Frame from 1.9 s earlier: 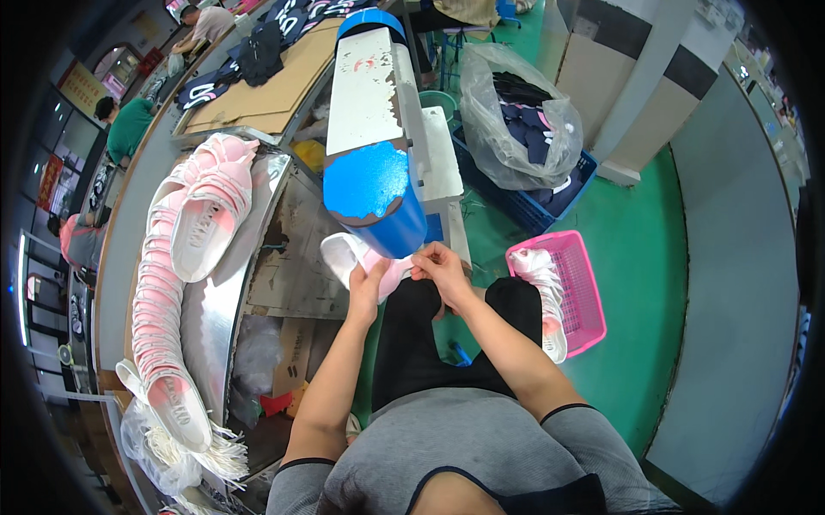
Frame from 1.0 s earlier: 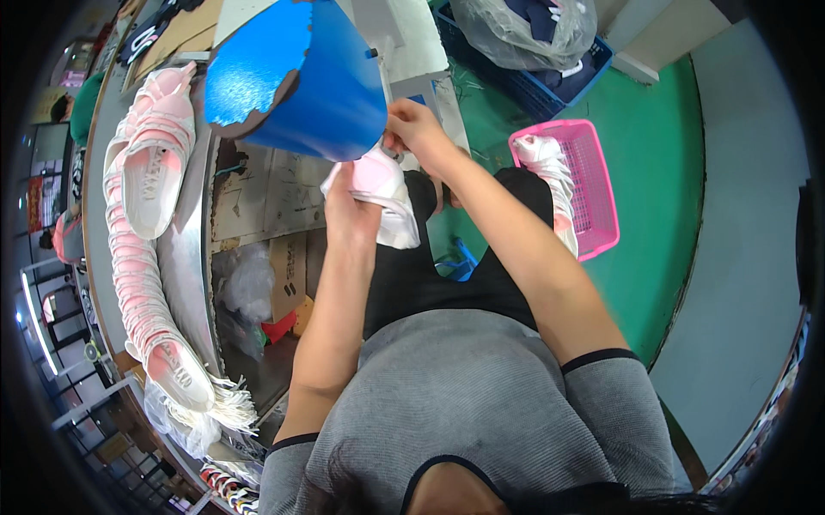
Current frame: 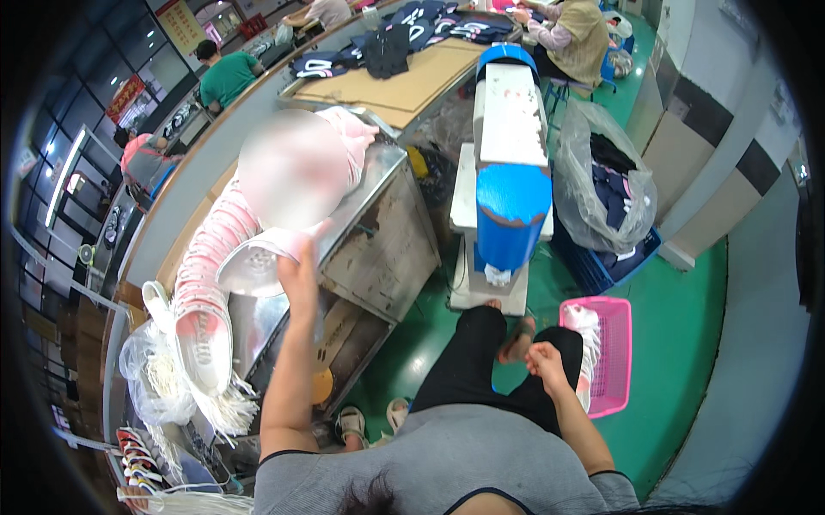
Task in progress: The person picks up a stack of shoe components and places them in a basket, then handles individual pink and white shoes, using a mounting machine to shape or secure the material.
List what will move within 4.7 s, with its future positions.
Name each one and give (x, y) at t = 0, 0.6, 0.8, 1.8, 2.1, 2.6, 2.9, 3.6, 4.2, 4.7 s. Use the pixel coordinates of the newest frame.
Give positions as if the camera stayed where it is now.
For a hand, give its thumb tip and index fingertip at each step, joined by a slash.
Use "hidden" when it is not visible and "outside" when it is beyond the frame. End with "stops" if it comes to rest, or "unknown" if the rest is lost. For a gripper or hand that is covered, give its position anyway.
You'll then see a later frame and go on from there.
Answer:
pink and white shoe upper: (264, 261) (288, 222) hidden hidden hidden (294, 221) stops
stack of pink and white shoe uppers: (585, 348) (585, 348) (585, 348) (582, 343) (611, 334) (665, 341) (638, 386) (541, 375) (507, 366) (510, 362)
left hand: (308, 243)/(308, 235) (295, 217)/(288, 210) (474, 356)/(481, 339) (573, 332)/(589, 314) (600, 336)/(621, 317) (649, 424)/(697, 373) (598, 436)/(690, 394) (505, 333)/(504, 334) (520, 381)/(476, 393) (503, 375)/(508, 367)
right hand: (532, 350)/(531, 351) (586, 405)/(590, 403) (575, 408)/(588, 401) (573, 376)/(581, 369) (601, 381)/(612, 375) (638, 378)/(654, 369) (612, 407)/(629, 373) (574, 357)/(543, 360) (542, 357)/(549, 356) (530, 362)/(547, 355)

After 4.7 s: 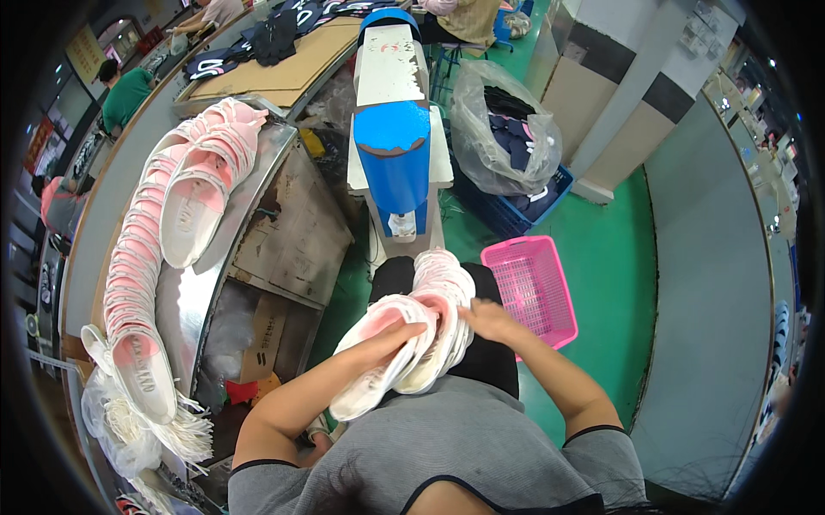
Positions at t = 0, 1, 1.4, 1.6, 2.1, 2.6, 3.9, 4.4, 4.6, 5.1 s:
pink and white shoe upper: (378, 354) (326, 260) (358, 226) (373, 233) (357, 291) (350, 232) (180, 238) stops
pink and white shoe upper: hidden hidden hidden hidden hidden hidden hidden hidden (379, 313) (313, 277)
left hand: (427, 324)/(433, 316) (351, 262)/(357, 259) (386, 227)/(391, 226) (380, 218)/(393, 218) (384, 284)/(384, 278) (383, 228)/(381, 219) (219, 195)/(195, 188) (421, 287)/(444, 291) (415, 256)/(431, 262) (347, 267)/(357, 266)
right hand: (457, 310)/(475, 301) (368, 263)/(373, 258) (409, 227)/(413, 234) (410, 217)/(412, 225) (408, 233)/(401, 248) (410, 225)/(413, 229) (458, 313)/(459, 288) (454, 261)/(452, 242) (413, 279)/(425, 248) (417, 250)/(415, 245)

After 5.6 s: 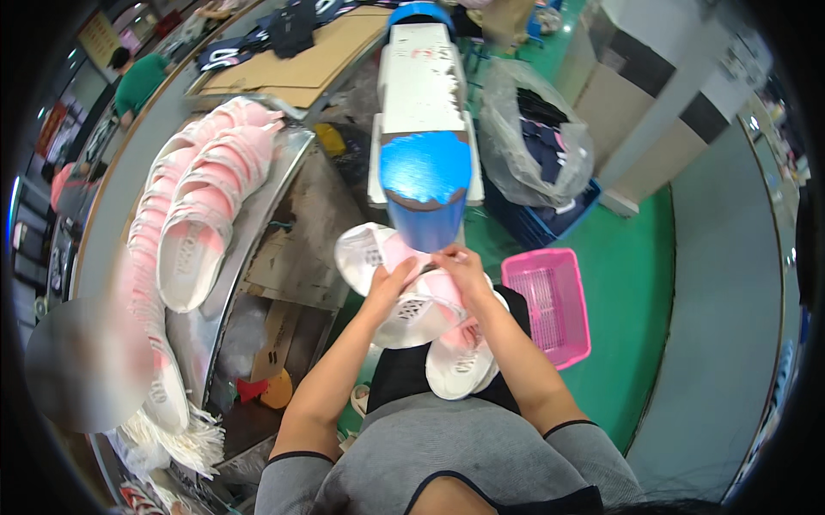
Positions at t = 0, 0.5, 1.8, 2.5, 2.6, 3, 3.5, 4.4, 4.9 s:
pink and white shoe upper: (376, 256) (338, 284) (344, 313) (346, 319) (346, 322) (343, 336) (341, 340) (371, 270) (328, 318)
left hand: (412, 263)/(420, 262) (382, 243)/(394, 241) (388, 311)/(384, 295) (394, 313)/(389, 297) (391, 316)/(387, 299) (392, 316)/(387, 303) (385, 324)/(375, 304) (409, 265)/(409, 256) (348, 301)/(344, 287)
right hand: (437, 255)/(437, 256) (493, 243)/(479, 248) (428, 270)/(428, 265) (427, 269)/(426, 277) (426, 267)/(425, 279) (409, 292)/(411, 291) (409, 294)/(409, 292) (443, 257)/(446, 261) (476, 319)/(482, 295)

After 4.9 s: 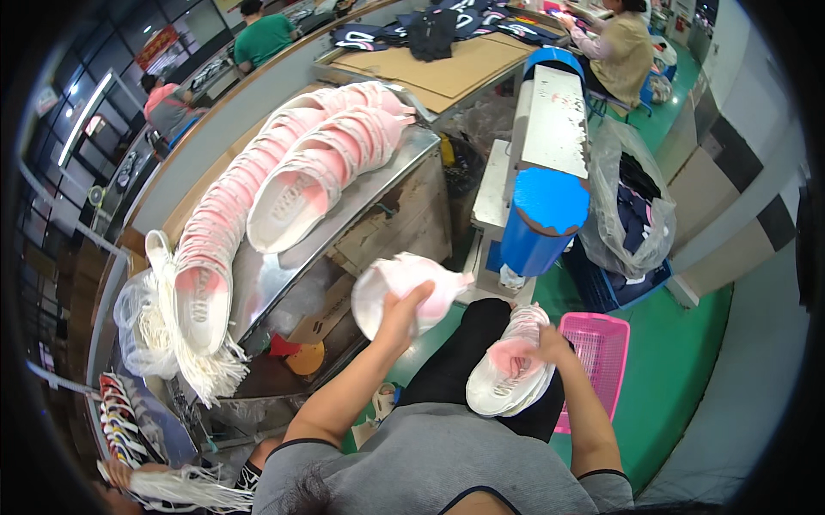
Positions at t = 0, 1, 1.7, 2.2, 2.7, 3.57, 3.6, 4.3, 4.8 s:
pink and white shoe upper: (404, 295) (271, 235) stops
pink and white shoe upper: hidden (498, 339) (420, 304) (471, 266) (420, 293) (456, 268) (457, 267) (391, 325) (434, 293)
left hand: (428, 285)/(426, 273) (465, 354)/(489, 346) (449, 288)/(456, 291) (489, 273)/(493, 268) (445, 283)/(453, 280) (489, 277)/(490, 265) (488, 277)/(490, 264) (458, 327)/(453, 314) (478, 298)/(471, 276)
right hand: (525, 346)/(538, 326) (535, 320)/(564, 304) (517, 310)/(517, 305) (513, 280)/(511, 281) (567, 294)/(560, 294) (514, 279)/(513, 284) (515, 277)/(513, 284) (556, 300)/(548, 303) (505, 294)/(509, 291)

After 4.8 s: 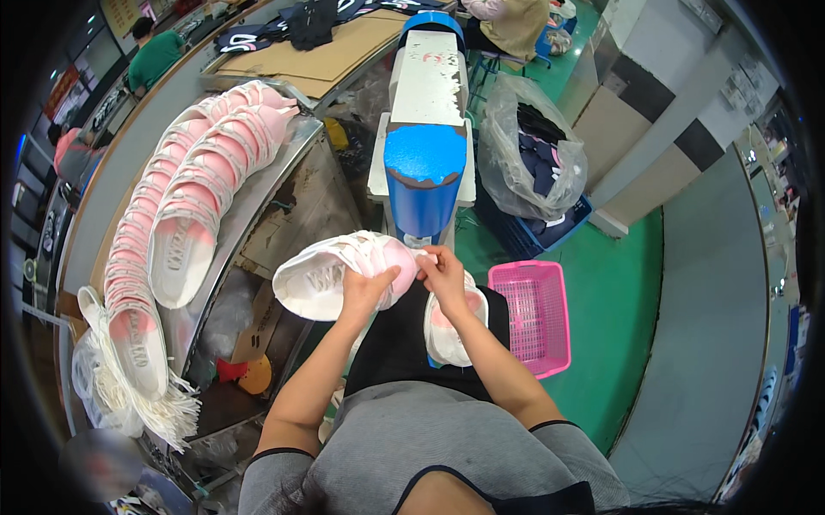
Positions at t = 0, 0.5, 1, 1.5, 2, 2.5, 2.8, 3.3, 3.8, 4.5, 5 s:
stack of pink and white shoe uppers: (455, 324) (455, 324) (455, 321) (455, 320) (497, 294) stops
pink and white shoe upper: (346, 274) (362, 265) (289, 298) (166, 272) (166, 281) stops
pink and white shoe upper: hidden hidden hidden hidden (462, 305) (404, 301) (360, 268) (368, 241) (365, 259) (358, 242) (380, 269)
left hand: (392, 270)/(381, 250) (386, 242)/(386, 235) (298, 287)/(289, 272) (181, 219)/(165, 221) (221, 239)/(186, 240) (427, 290)/(435, 284) (387, 268)/(393, 267) (399, 248)/(404, 248) (354, 230)/(369, 227) (394, 254)/(388, 239) (365, 229)/(376, 229)
right hand: (420, 260)/(423, 257) (426, 240)/(433, 237) (458, 306)/(461, 284) (475, 297)/(479, 284) (502, 277)/(519, 260) (456, 281)/(457, 273) (427, 272)/(431, 264) (417, 252)/(422, 252) (456, 240)/(453, 247) (421, 241)/(423, 246) (438, 214)/(437, 216)

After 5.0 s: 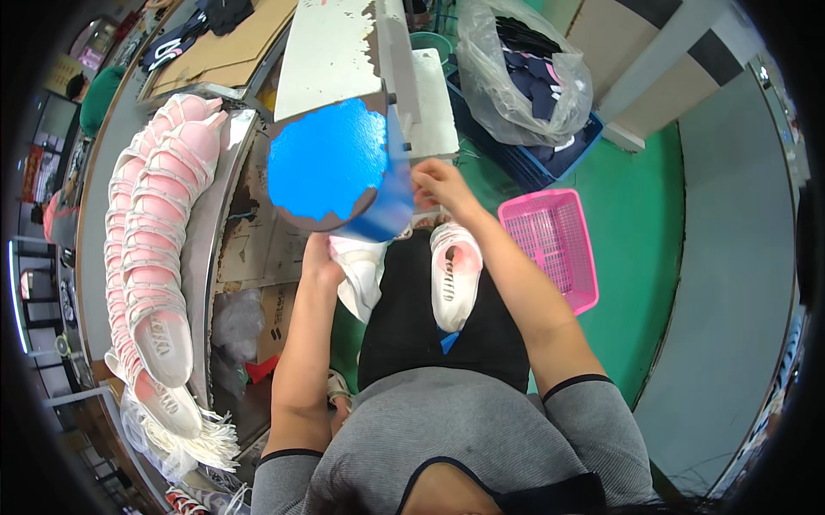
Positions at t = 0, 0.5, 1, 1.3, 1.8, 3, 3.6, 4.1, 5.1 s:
stack of pink and white shoe uppers: (455, 274) (459, 269) (463, 271) (424, 294) (416, 310) (439, 265) (465, 304) (401, 291) (305, 288)
pink and white shoe upper: (357, 268) (195, 387) (169, 368) (167, 376) stops
left hand: (332, 218)/(347, 212) (204, 377)/(191, 369) (162, 314)/(147, 318) (320, 369)/(329, 341) (425, 304)/(432, 291) (332, 232)/(347, 224) (380, 284)/(368, 261) (372, 238)/(369, 216) (363, 265)/(340, 245)
right hand: (415, 177)/(415, 178) (468, 237)/(469, 212) (494, 236)/(518, 204) (463, 247)/(491, 219) (487, 261)/(484, 250) (463, 179)/(461, 193) (432, 259)/(446, 232) (405, 220)/(413, 222) (405, 230)/(407, 237)

